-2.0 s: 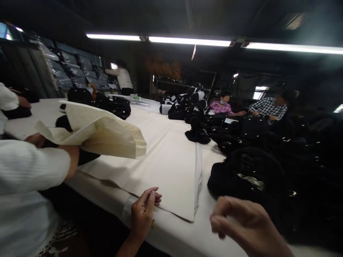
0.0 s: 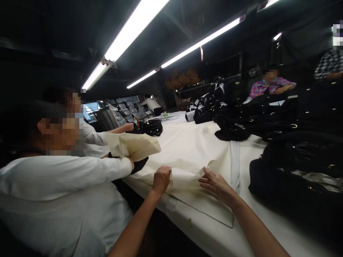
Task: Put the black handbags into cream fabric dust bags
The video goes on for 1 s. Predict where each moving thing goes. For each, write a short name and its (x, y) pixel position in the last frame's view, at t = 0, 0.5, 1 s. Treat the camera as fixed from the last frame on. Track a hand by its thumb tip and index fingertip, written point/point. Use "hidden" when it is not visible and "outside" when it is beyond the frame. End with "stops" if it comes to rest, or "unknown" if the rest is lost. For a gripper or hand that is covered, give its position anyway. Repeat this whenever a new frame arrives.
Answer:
cream paper sheet: (190, 164) (214, 172) (210, 173)
left hand: (168, 170)/(172, 170) (195, 198)/(203, 199) (196, 190)/(194, 174)
right hand: (203, 168)/(200, 174) (206, 167)/(203, 173) (208, 170)/(207, 173)

